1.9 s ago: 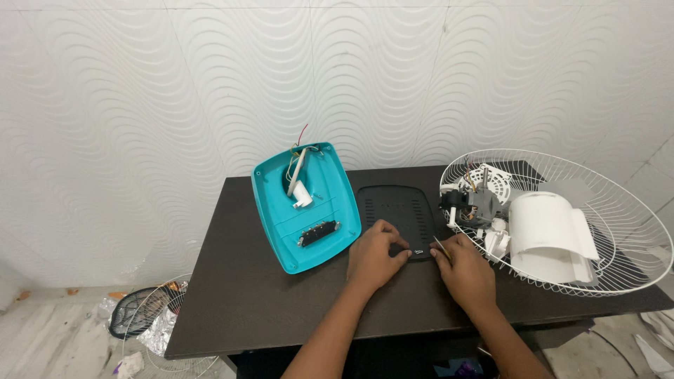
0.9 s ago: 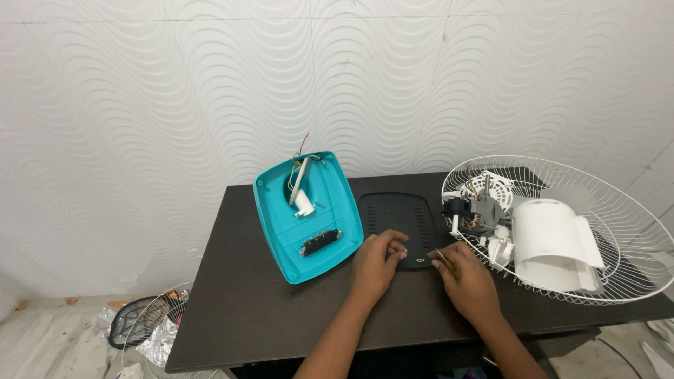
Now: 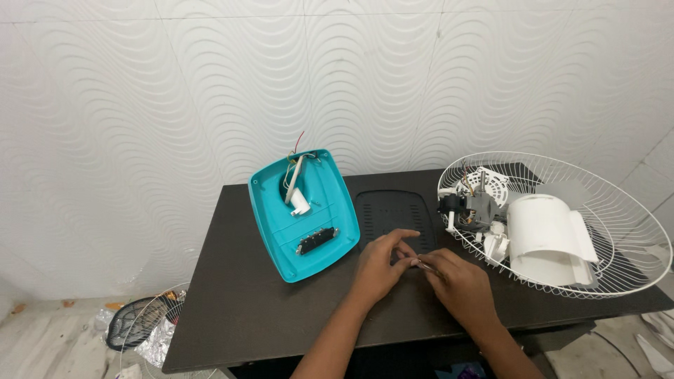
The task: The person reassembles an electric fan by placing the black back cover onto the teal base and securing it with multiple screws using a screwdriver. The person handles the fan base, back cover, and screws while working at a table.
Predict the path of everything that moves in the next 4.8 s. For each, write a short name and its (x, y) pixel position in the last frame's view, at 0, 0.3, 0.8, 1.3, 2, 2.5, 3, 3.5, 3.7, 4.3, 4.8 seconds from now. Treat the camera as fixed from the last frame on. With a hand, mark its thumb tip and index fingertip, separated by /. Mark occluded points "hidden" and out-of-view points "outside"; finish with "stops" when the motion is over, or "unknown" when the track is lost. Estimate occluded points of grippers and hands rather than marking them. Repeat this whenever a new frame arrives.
yellow-handled screwdriver: (432, 270) (459, 262) (471, 258) (452, 250) (451, 253) (447, 257) (448, 257) (457, 261) (452, 263) (477, 261) (465, 254)
left hand: (416, 262)/(418, 233) (409, 258)/(410, 235) (412, 262)/(414, 248) (412, 261)/(413, 250) (410, 257)/(412, 250) (416, 259)/(413, 254) (410, 247)/(407, 242) (411, 242)/(412, 238) (416, 249)/(418, 224) (408, 247)/(412, 232) (408, 252)/(412, 240)
right hand: (423, 270)/(423, 259) (439, 261)/(443, 252) (449, 263)/(449, 249) (450, 255)/(450, 251) (448, 256)/(447, 250) (445, 260)/(442, 245) (444, 258)/(444, 245) (442, 254)/(444, 243) (437, 261)/(438, 248) (458, 251)/(460, 244) (455, 257)/(454, 254)

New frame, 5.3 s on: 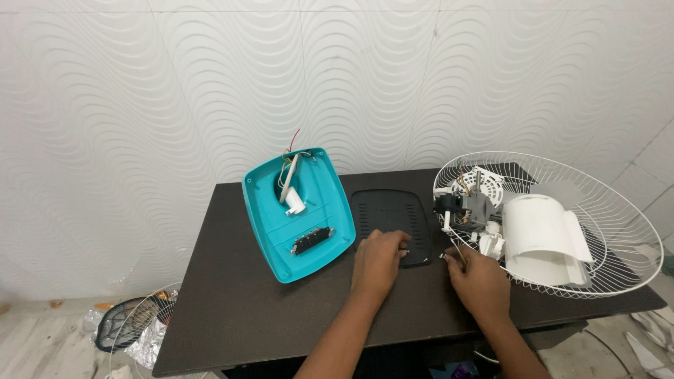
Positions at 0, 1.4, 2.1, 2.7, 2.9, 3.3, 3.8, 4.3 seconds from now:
yellow-handled screwdriver: (461, 256) (437, 239) (469, 264) (462, 263) (458, 259) (459, 259) (465, 262) (467, 262)
left hand: (402, 250)/(407, 239) (397, 244)/(396, 223) (418, 260)/(424, 255) (420, 259)/(423, 253) (425, 259)/(423, 255) (426, 259)/(426, 255) (424, 259)/(423, 251) (424, 252)/(423, 246)
right hand: (448, 259)/(450, 254) (422, 251)/(424, 242) (450, 264)/(452, 258) (446, 263)/(448, 258) (445, 262)/(448, 258) (446, 262)/(446, 256) (450, 260)/(450, 253) (450, 260)/(452, 253)

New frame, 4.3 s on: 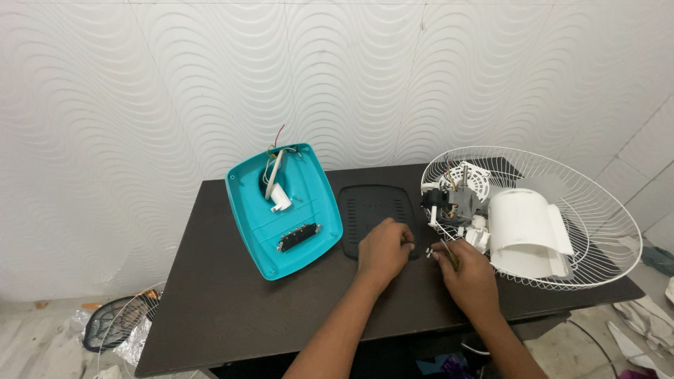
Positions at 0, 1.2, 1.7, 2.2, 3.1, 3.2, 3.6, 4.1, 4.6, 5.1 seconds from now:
yellow-handled screwdriver: (452, 256) (451, 256) (455, 261) (460, 259) (458, 262) (458, 265) (461, 261) (443, 248) (445, 253) (413, 254)
left hand: (410, 247)/(408, 241) (396, 244)/(395, 244) (426, 251)/(420, 246) (427, 254)/(423, 249) (424, 253)/(419, 253) (424, 255)/(418, 253) (419, 251)/(418, 249) (395, 253)/(396, 245) (398, 258)/(394, 253) (350, 231)/(345, 212)
right hand: (435, 254)/(437, 247) (435, 252)/(436, 246) (431, 256)/(430, 247) (433, 253)/(430, 247) (430, 260)/(429, 252) (430, 259)/(429, 253) (432, 256)/(432, 250) (438, 253)/(441, 250) (437, 257)/(439, 251) (387, 271)/(383, 249)

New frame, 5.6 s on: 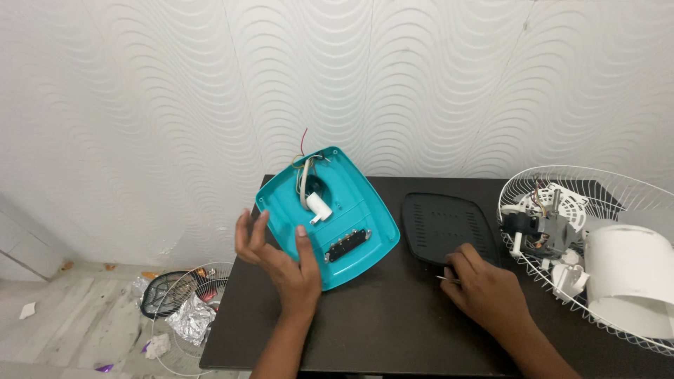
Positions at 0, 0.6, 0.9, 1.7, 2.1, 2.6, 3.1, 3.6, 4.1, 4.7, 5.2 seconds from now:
teal fan base: (327, 217) (351, 217) (352, 219) (343, 231) (343, 231) (343, 231) (346, 225) (342, 225) (342, 224) (378, 203) (381, 207)
black vented back cover: (450, 231) (447, 198) (474, 173) (420, 224) (386, 214) (362, 205) (350, 209) (353, 208) (350, 208) (376, 195) (377, 199)
yellow-handled screwdriver: (447, 279) (514, 235) (549, 213) (499, 218) (473, 220) (433, 229) (421, 232) (430, 231) (423, 231) (442, 233) (440, 232)
left hand: (301, 229)/(261, 213) (318, 228)/(291, 201) (323, 230)/(288, 201) (368, 245)/(348, 205) (328, 236)/(339, 235) (315, 242)/(311, 234) (308, 249)/(302, 242) (311, 254)/(305, 236) (309, 251)/(298, 233) (336, 220)/(333, 215) (341, 229)/(338, 225)
right hand: (445, 277)/(453, 264) (475, 215)/(483, 206) (528, 187)/(531, 190) (475, 201)/(477, 200) (443, 204)/(448, 184) (406, 220)/(408, 201) (397, 226)/(400, 201) (399, 226)/(403, 208) (397, 225)/(399, 208) (418, 229)/(423, 215) (420, 233)/(425, 216)

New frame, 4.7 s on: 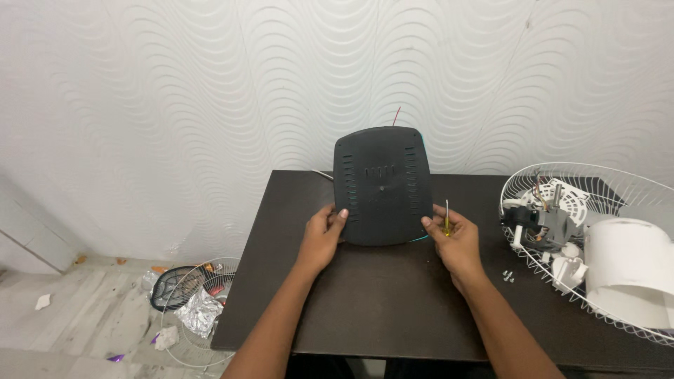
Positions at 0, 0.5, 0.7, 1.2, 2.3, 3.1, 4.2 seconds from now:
teal fan base: (383, 187) (385, 191) (386, 192) (385, 199) (374, 214) (372, 208) (368, 203)
black vented back cover: (382, 187) (384, 191) (384, 191) (383, 200) (377, 213) (378, 206) (374, 201)
left hand: (343, 209)/(341, 206) (348, 218)/(346, 215) (347, 217)/(345, 214) (345, 221)/(337, 208) (337, 212)/(348, 219) (357, 228)/(335, 193) (324, 208)/(338, 195)
right hand: (423, 219)/(428, 206) (424, 222)/(430, 207) (425, 226)/(430, 210) (424, 230)/(429, 218) (419, 222)/(421, 215) (422, 220)/(429, 209) (419, 218)/(422, 221)

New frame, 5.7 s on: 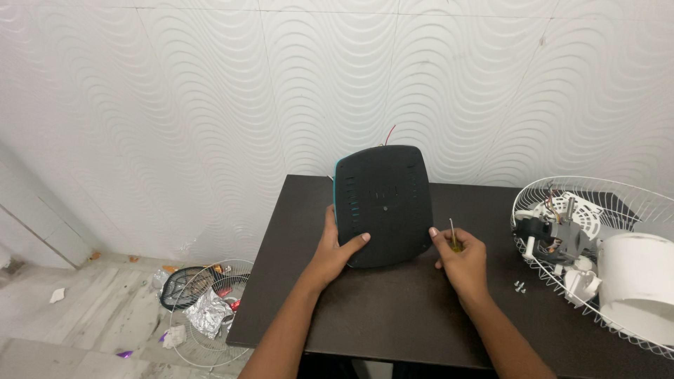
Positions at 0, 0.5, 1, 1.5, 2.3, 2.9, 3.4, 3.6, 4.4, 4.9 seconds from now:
teal fan base: (382, 207) (370, 200) (374, 201) (383, 208) (389, 210) (388, 209) (388, 209) (386, 206) (387, 200) (392, 205)
black vented back cover: (384, 207) (371, 199) (375, 200) (386, 208) (392, 209) (391, 209) (392, 209) (390, 205) (392, 199) (399, 203)
yellow-handled screwdriver: (455, 240) (446, 244) (440, 245) (442, 241) (536, 292) (530, 285) (535, 286) (505, 274) (419, 250) (418, 253)
small silver screw: hidden hidden hidden hidden hidden hidden (510, 287) (479, 278) (400, 249) (395, 251)
left hand: (368, 235)/(343, 202) (317, 209)/(336, 208) (330, 213)/(333, 205) (374, 244)/(346, 205) (379, 244)/(351, 204) (380, 245)/(350, 204) (379, 244)/(347, 205) (377, 239)/(345, 200) (382, 233)/(353, 200) (384, 232)/(363, 205)
right hand: (431, 231)/(433, 244) (413, 249)/(430, 216) (408, 253)/(431, 215) (409, 259)/(433, 228) (521, 298)/(530, 288) (517, 294)/(527, 287) (510, 290)/(519, 288) (481, 282)/(487, 282) (402, 252)/(401, 244) (399, 257)/(398, 248)

